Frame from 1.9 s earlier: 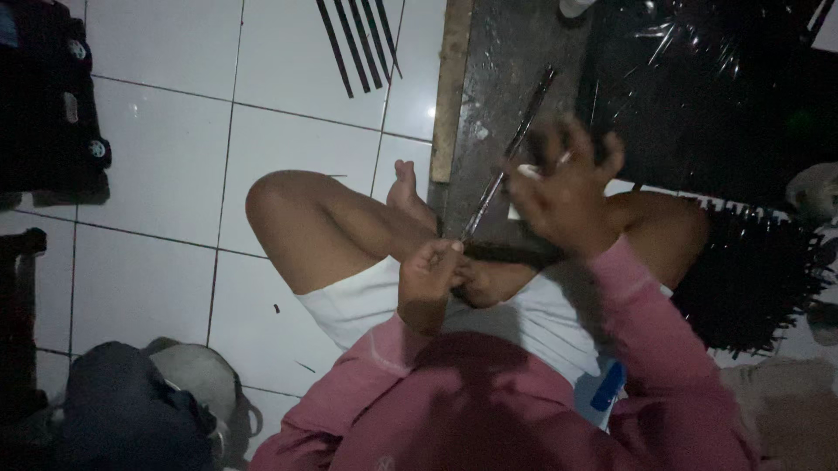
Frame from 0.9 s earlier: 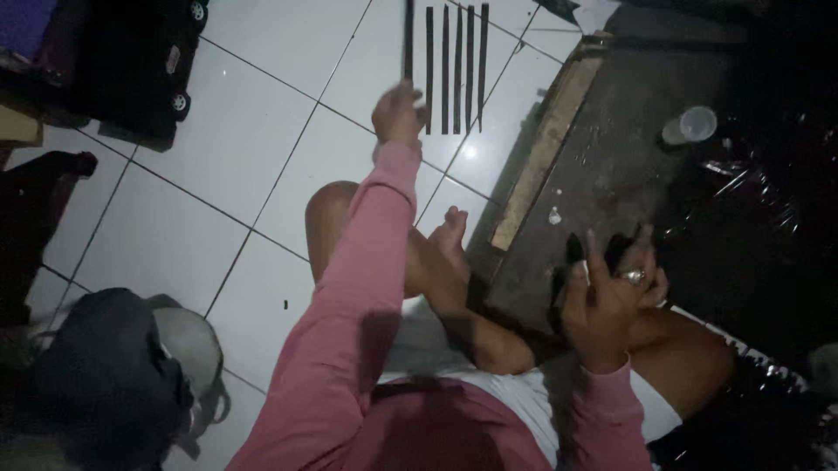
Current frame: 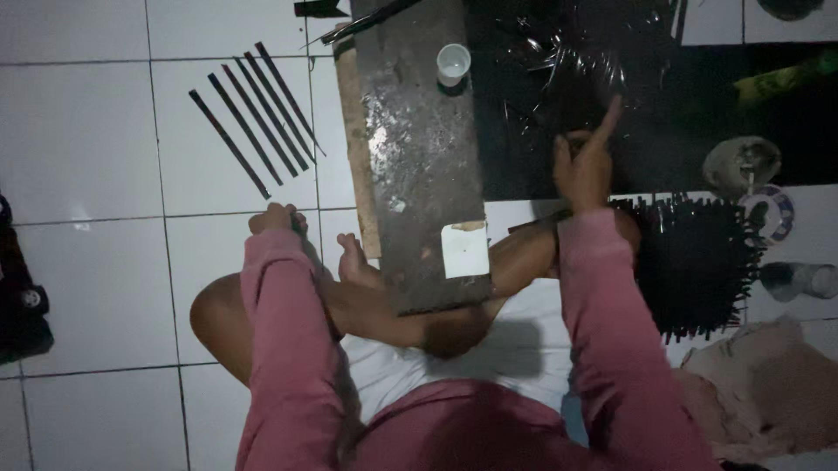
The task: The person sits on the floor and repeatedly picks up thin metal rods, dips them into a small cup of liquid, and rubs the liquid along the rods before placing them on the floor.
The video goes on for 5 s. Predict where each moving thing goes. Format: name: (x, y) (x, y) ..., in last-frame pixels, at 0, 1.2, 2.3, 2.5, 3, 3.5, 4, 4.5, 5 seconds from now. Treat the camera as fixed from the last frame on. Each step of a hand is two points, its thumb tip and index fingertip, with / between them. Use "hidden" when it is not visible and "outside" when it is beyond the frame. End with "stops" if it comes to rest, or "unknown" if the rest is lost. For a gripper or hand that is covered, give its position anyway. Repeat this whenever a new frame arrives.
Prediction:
thin dark metal rod: hidden hidden (400, 230) (401, 224) (390, 236) (398, 237) (397, 242) (398, 242) (400, 261)
left hand: (276, 202)/(287, 207) (364, 260)/(371, 260) (390, 313)/(394, 294) (390, 315)/(396, 298) (386, 320)/(397, 332) (386, 319)/(397, 326) (391, 322)/(394, 341) (392, 333)/(412, 342) (399, 339)/(420, 344)
right hand: (560, 136)/(623, 96) (573, 174)/(634, 138) (446, 144)/(457, 84) (454, 108)/(453, 62) (452, 90)/(455, 58) (495, 109)/(477, 118) (458, 154)/(454, 168) (428, 312)/(414, 293) (436, 332)/(421, 320)

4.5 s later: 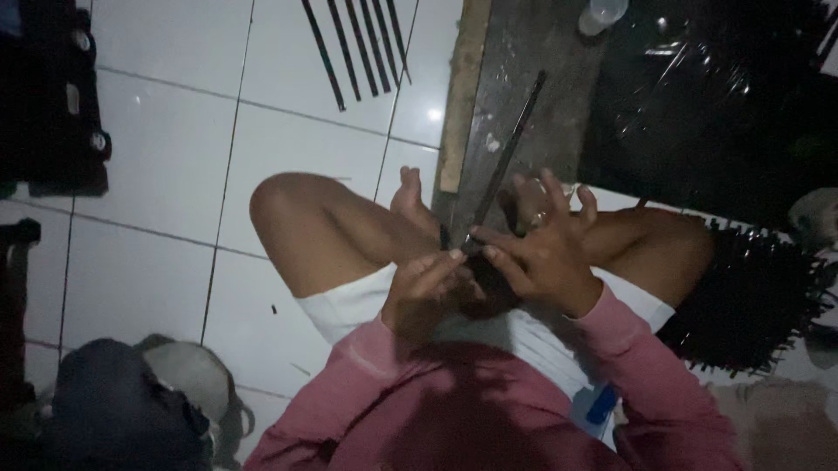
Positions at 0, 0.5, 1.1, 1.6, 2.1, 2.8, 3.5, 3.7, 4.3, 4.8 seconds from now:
thin dark metal rod: (505, 157) (506, 171) (505, 172) (494, 175) outside (300, 52) (311, 50) (317, 50) (307, 66) (307, 66)
left hand: (449, 259)/(464, 274) (456, 265)/(472, 278) (452, 262)/(466, 277) (444, 263)/(457, 265) (269, 22)/(279, 17) (349, 139)/(346, 135) (328, 99)/(342, 109) (333, 105)/(346, 112) (474, 191)/(471, 127) (427, 222)/(434, 212)
right hand: (493, 248)/(482, 227) (495, 269)/(482, 254) (491, 241)/(481, 216) (509, 252)/(495, 236) (517, 208)/(513, 180) (552, 209)/(560, 177) (634, 126)/(698, 72) (643, 121)/(685, 56) (625, 180)/(668, 133) (575, 147)/(603, 67)

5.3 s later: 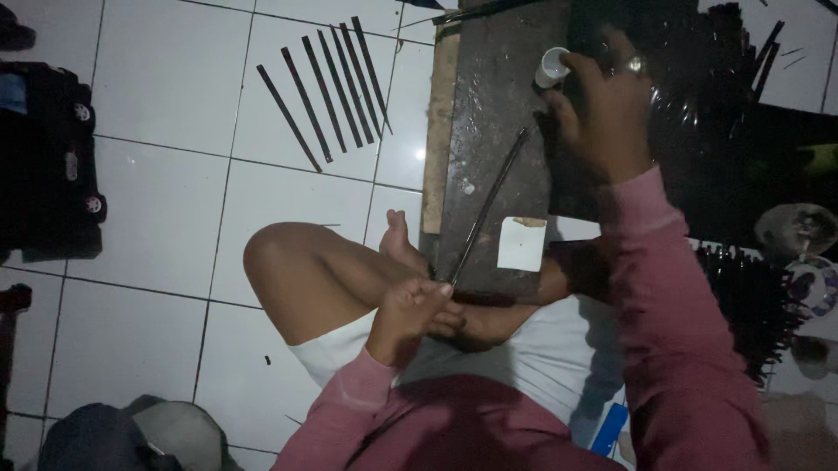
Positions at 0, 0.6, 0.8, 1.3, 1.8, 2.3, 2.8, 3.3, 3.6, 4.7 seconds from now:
thin dark metal rod: (488, 207) (486, 210) (486, 211) (485, 210) (489, 214) (492, 210) (491, 208) (486, 209) (489, 209) (267, 83)
left hand: (444, 288)/(447, 293) (436, 293)/(445, 297) (436, 297)/(446, 298) (439, 297)/(448, 301) (439, 300)/(449, 306) (442, 305)/(453, 307) (438, 309)/(454, 309) (443, 308)/(449, 305) (441, 303)/(448, 302) (254, 121)/(258, 114)
right hand: (557, 98)/(570, 59) (548, 87)/(563, 56) (554, 93)/(571, 65) (552, 146)/(534, 148) (523, 194)/(508, 185) (487, 272)/(472, 251) (476, 317)/(458, 297) (501, 221)/(487, 198) (497, 241)/(491, 222) (607, 188)/(597, 166)

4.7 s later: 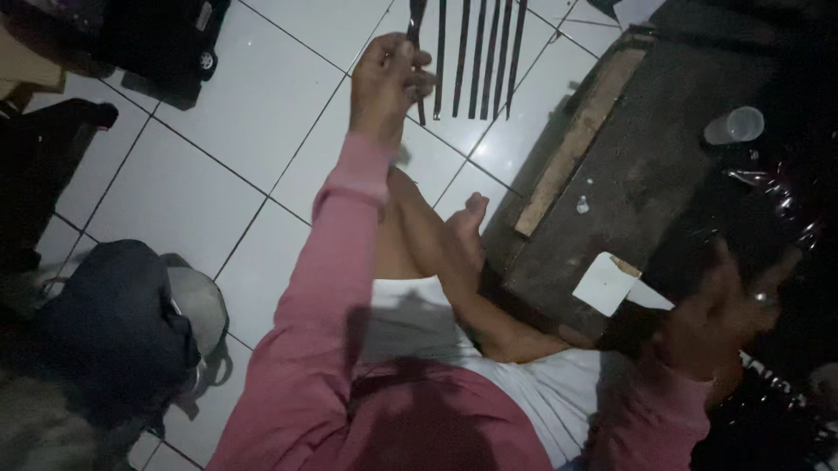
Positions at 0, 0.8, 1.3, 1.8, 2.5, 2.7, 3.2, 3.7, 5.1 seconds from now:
thin dark metal rod: (416, 18) (393, 63) (398, 60) (395, 70) stops
thin dark metal rod: hidden hidden hidden hidden hidden (706, 335) (573, 242) (580, 232) (572, 237)
left hand: (407, 50)/(411, 44) (412, 134)/(407, 143) (439, 116)/(436, 134) (466, 155)/(473, 159) (520, 234)/(542, 214) (632, 358)/(665, 295) (510, 303)/(522, 301) (501, 296)/(506, 303) (490, 295)/(497, 315)
right hand: (725, 271)/(722, 245) (722, 266)/(740, 247) (698, 218)/(777, 205) (697, 221)/(775, 212) (798, 289)/outside (751, 352)/outside (652, 191)/(727, 146) (702, 141)/(721, 121) (648, 212)/(628, 199)

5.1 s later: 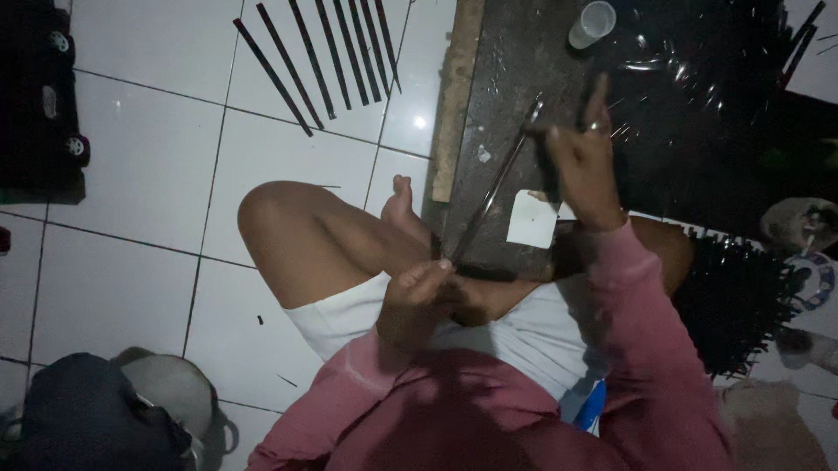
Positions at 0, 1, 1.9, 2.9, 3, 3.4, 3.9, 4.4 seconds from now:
thin dark metal rod: (496, 181) (501, 178) (497, 174) (253, 85) stops
left hand: (441, 265)/(456, 281) (442, 274)/(456, 279) (432, 270)/(443, 273) (278, 146)/(287, 148) (281, 139)/(289, 143) (294, 164)/(298, 169) (214, 152)/(225, 167) (424, 187)/(454, 187)
right hand: (551, 130)/(531, 125) (473, 281)/(459, 258) (552, 114)/(547, 93) (614, 210)/(614, 195) (607, 204)/(611, 186) (632, 147)/(674, 117) (651, 112)/(712, 77) (656, 137)/(744, 121)

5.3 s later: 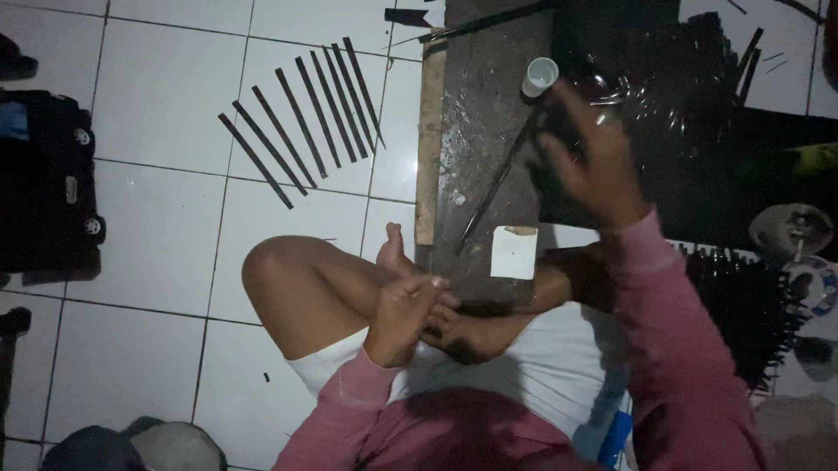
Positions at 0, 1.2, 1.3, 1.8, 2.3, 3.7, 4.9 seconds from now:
thin dark metal rod: (499, 178) (497, 211) (495, 214) (492, 225) (491, 231) (494, 225) (236, 182)
left hand: (437, 283)/(450, 285) (439, 301)/(446, 286) (438, 299)/(445, 289) (435, 305)/(451, 319) (436, 313)/(454, 319) (444, 321)/(457, 327) (272, 225)/(280, 223)
right hand: (544, 142)/(558, 88) (533, 99)/(545, 73) (534, 96)/(553, 69) (584, 126)/(558, 134) (549, 174)/(532, 170) (479, 306)/(466, 288) (581, 216)/(585, 197)

